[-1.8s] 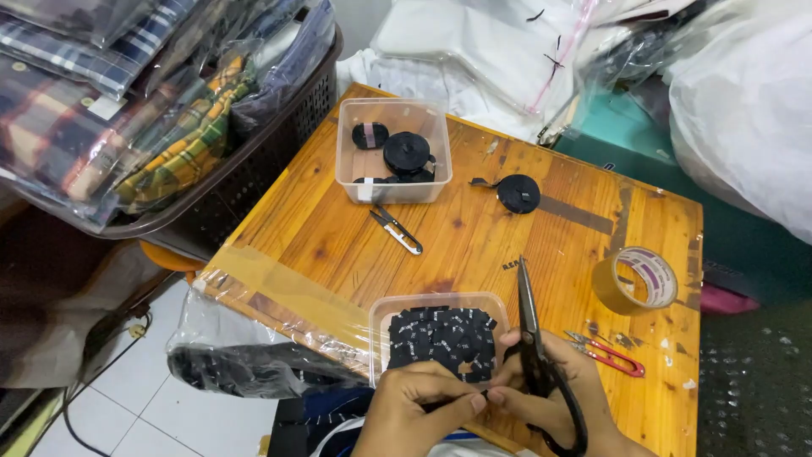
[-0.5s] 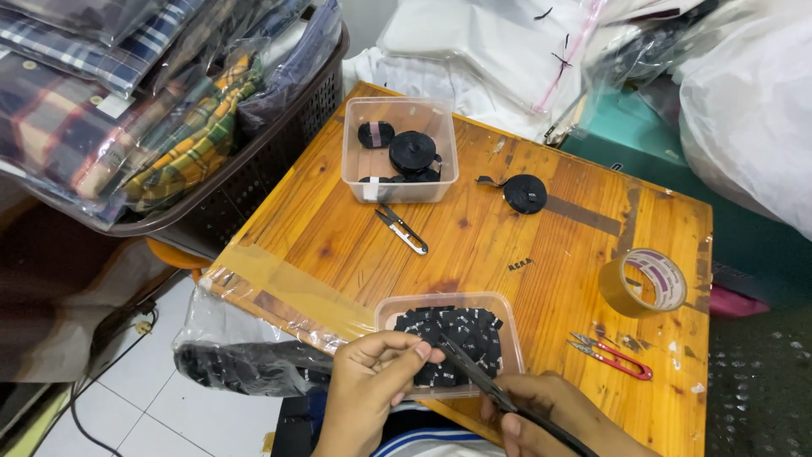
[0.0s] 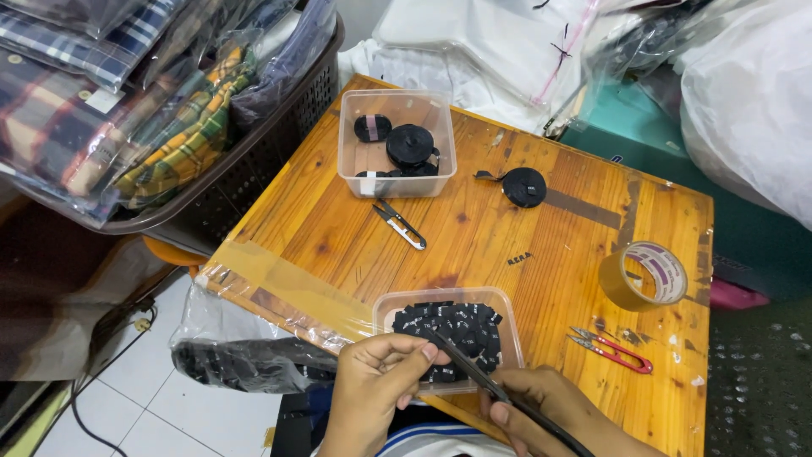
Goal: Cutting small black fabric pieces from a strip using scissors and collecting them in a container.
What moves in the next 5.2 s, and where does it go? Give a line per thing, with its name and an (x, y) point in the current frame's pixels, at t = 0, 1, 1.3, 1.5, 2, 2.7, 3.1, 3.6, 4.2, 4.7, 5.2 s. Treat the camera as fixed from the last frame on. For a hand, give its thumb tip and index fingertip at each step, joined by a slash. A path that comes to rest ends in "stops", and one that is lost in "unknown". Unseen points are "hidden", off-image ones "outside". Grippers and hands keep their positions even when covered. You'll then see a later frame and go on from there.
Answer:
large black scissors: (497, 394) (516, 371) (538, 361) (548, 349) (562, 342) (502, 403) (500, 398) (500, 398) (537, 359) (558, 339) (504, 402)
black fabric label strip: (434, 345) (459, 372) (487, 393) (490, 389) (470, 374) (427, 340) (436, 345) (434, 345) (486, 394) (492, 380) (421, 340)
left hand: (431, 350)/(438, 350) (448, 369)/(458, 375) (492, 400)/(499, 399) (488, 399)/(496, 400) (457, 379)/(466, 383) (417, 343)/(427, 342) (432, 350)/(439, 349) (433, 350)/(441, 352) (491, 402)/(491, 413) (483, 390)/(489, 399) (407, 339)/(417, 339)
right hand: (485, 403)/(489, 423) (488, 415)/(484, 367) (493, 396)/(505, 350) (503, 379)/(513, 342) (540, 382)/(533, 331) (494, 441)/(483, 426) (491, 410)/(485, 421) (483, 407)/(492, 425) (494, 392)/(506, 350) (514, 367)/(523, 326) (495, 442)/(482, 422)

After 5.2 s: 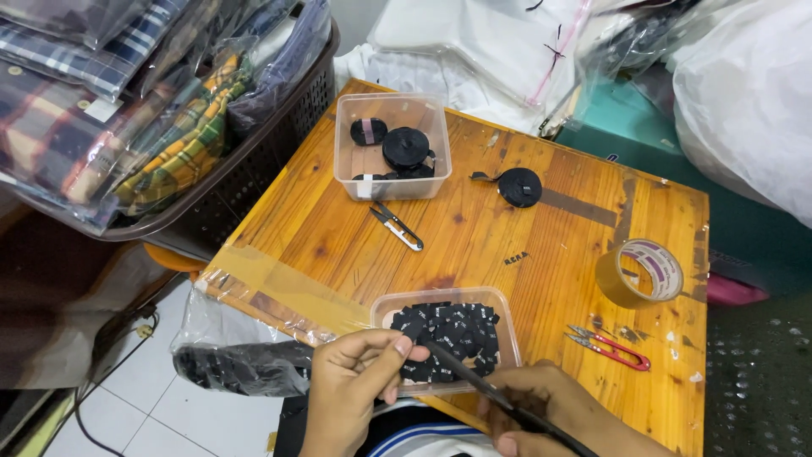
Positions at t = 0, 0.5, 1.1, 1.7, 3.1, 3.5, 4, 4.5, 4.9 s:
large black scissors: (500, 401) (500, 397) (502, 398) (530, 365) (502, 396) (503, 395) (531, 362) (560, 347) (499, 402)
black fabric label strip: (417, 341) (432, 348) (432, 348) (482, 396) (433, 352) (433, 350) (483, 393) (464, 371) (422, 343)
left hand: (403, 341)/(413, 340) (429, 353)/(438, 353) (429, 351)/(440, 354) (488, 401)/(490, 409) (432, 355)/(440, 357) (430, 353)/(440, 358) (482, 397)/(486, 412) (457, 379)/(464, 377) (410, 346)/(418, 344)
right hand: (491, 441)/(478, 422) (481, 414)/(485, 422) (478, 411)/(497, 424) (488, 391)/(501, 356) (480, 414)/(493, 422) (480, 409)/(496, 421) (492, 391)/(502, 355) (558, 398)/(531, 340) (503, 452)/(483, 422)

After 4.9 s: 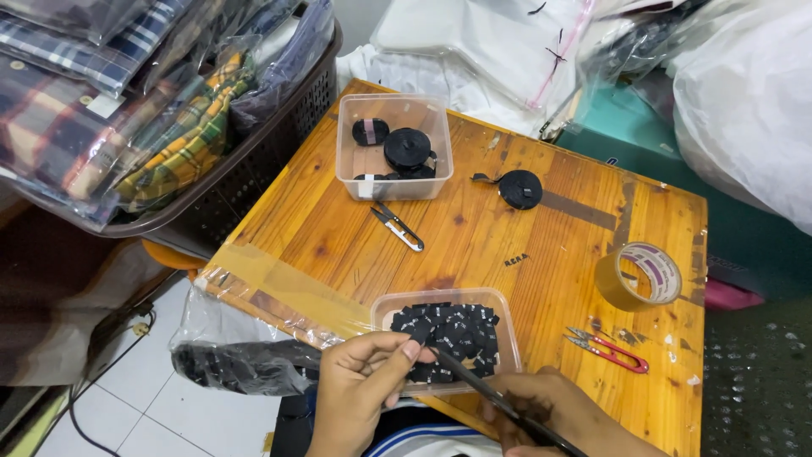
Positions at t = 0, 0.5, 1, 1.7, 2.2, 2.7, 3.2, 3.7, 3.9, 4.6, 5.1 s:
large black scissors: (500, 402) (499, 402) (499, 400) (512, 384) (563, 306) (567, 281) (550, 318) (525, 364) (530, 359) (532, 404) (509, 403)
black fabric label strip: (424, 343) (430, 349) (432, 353) (438, 361) (448, 389) (360, 350) (383, 361) (478, 389) (479, 385) (434, 351) (425, 344)
shallow clear plastic container of black fabric pieces: (444, 339) (444, 339) (444, 339) (444, 339) (444, 339) (443, 340) (473, 339) stops
left hand: (412, 345)/(420, 344) (428, 357)/(439, 354) (431, 357)/(444, 361) (434, 363)/(441, 364) (466, 391)/(476, 398) (388, 339)/(386, 341) (411, 349)/(416, 353) (474, 389)/(486, 396) (477, 386)/(487, 393) (421, 355)/(428, 345) (415, 348)/(423, 352)
right hand: (505, 452)/(483, 422) (481, 426)/(484, 424) (480, 416)/(490, 428) (487, 405)/(491, 398) (547, 312)/(554, 283) (572, 293)/(569, 266) (519, 327)/(522, 298) (483, 400)/(495, 355) (485, 383)/(500, 348) (520, 448)/(488, 402) (495, 422)/(482, 421)

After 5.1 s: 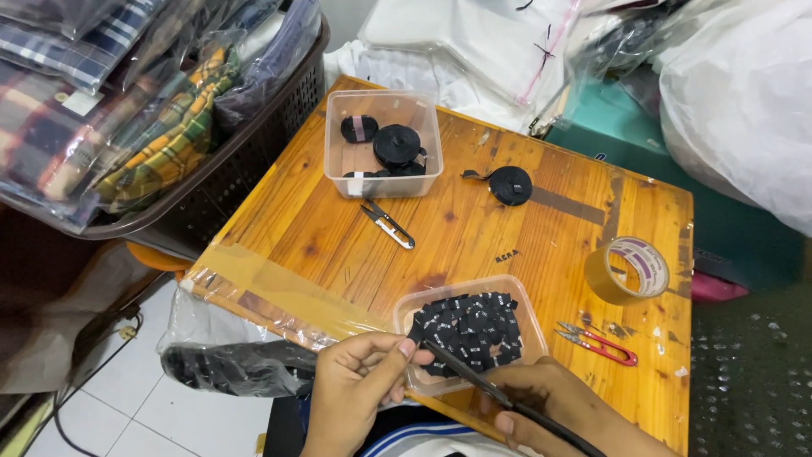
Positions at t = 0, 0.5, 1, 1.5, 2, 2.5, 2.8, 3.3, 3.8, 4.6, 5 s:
large black scissors: (502, 399) (497, 393) (498, 395) (498, 395) (512, 371) (526, 356) (543, 344) (492, 400) (494, 398) stops
black fabric label strip: (417, 341) (427, 349) (426, 351) (426, 351) (439, 365) (480, 397) (474, 380) (414, 338) (425, 345) stops
left hand: (407, 345)/(415, 349) (423, 354)/(436, 355) (423, 357)/(434, 357) (423, 355)/(434, 363) (435, 369)/(444, 368) (483, 402)/(487, 407) (463, 389)/(469, 397) (401, 344)/(411, 341) (421, 352)/(428, 349) stops
right hand: (488, 418)/(475, 417) (483, 407)/(485, 421) (481, 406)/(492, 425) (478, 408)/(496, 427) (482, 406)/(477, 366) (486, 388)/(493, 346) (500, 370)/(510, 337) (491, 438)/(473, 418) (496, 423)/(475, 416) (471, 409)/(487, 418) (471, 412)/(491, 417)

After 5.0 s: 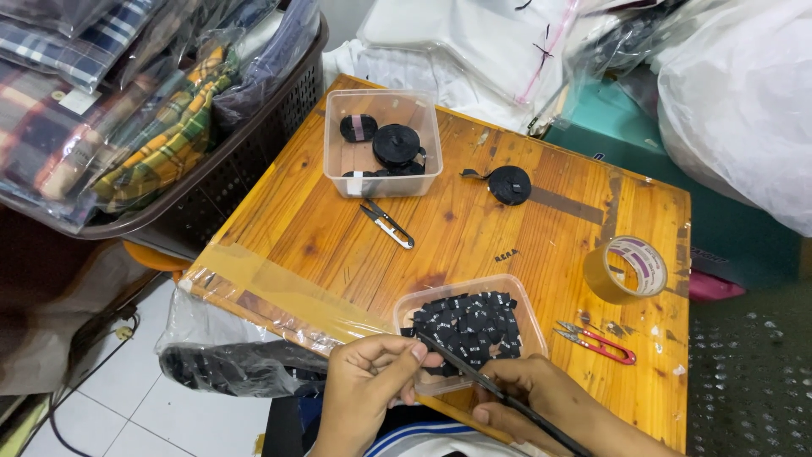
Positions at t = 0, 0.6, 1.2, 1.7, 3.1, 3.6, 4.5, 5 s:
large black scissors: (496, 392) (522, 358) (546, 360) (483, 396) (488, 394) (488, 394) (507, 372) (525, 354)
black fabric label strip: (424, 344) (474, 393) (449, 364) (417, 338) (426, 347) (424, 347) (398, 325) (452, 373)
left hand: (420, 347)/(431, 350) (482, 395)/(479, 406) (440, 365)/(449, 365) (406, 345)/(412, 347) (424, 352)/(428, 352) (423, 352)/(430, 352) (395, 332)/(404, 330) (452, 382)/(457, 381)
right hand: (469, 411)/(490, 416) (480, 394)/(492, 350) (561, 430)/(518, 357) (487, 433)/(465, 423) (468, 401)/(489, 429) (465, 403)/(490, 426) (478, 385)/(497, 394) (482, 401)/(498, 352)

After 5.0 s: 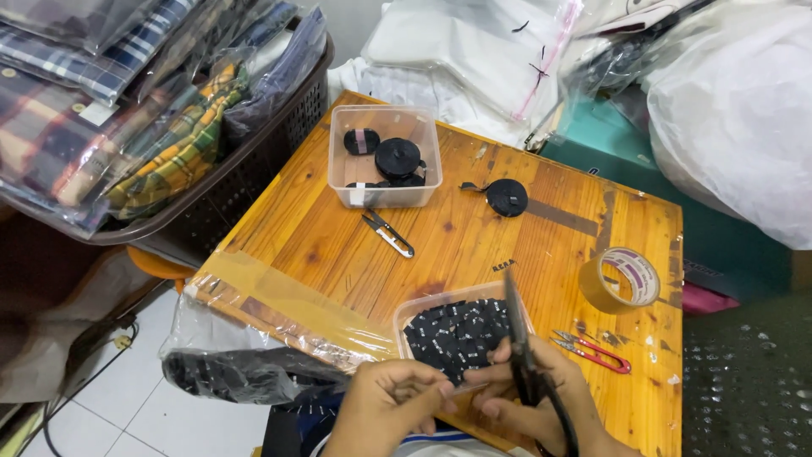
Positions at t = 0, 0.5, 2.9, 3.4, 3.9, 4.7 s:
large black scissors: (524, 363) (535, 359) (492, 435) (495, 435) (523, 421) (547, 371)
black fabric label strip: (453, 381) (474, 391) (438, 366) (437, 365) (445, 375) (483, 424)
left hand: (452, 390)/(457, 389) (474, 402)/(476, 408) (439, 372)/(445, 377) (440, 371)/(445, 376) (439, 372)/(445, 378) (472, 429)/(472, 436)
right hand: (482, 410)/(498, 361) (487, 388)/(507, 354) outside/(491, 433) outside/(494, 434) (537, 451)/(527, 421) (511, 415)/(535, 355)

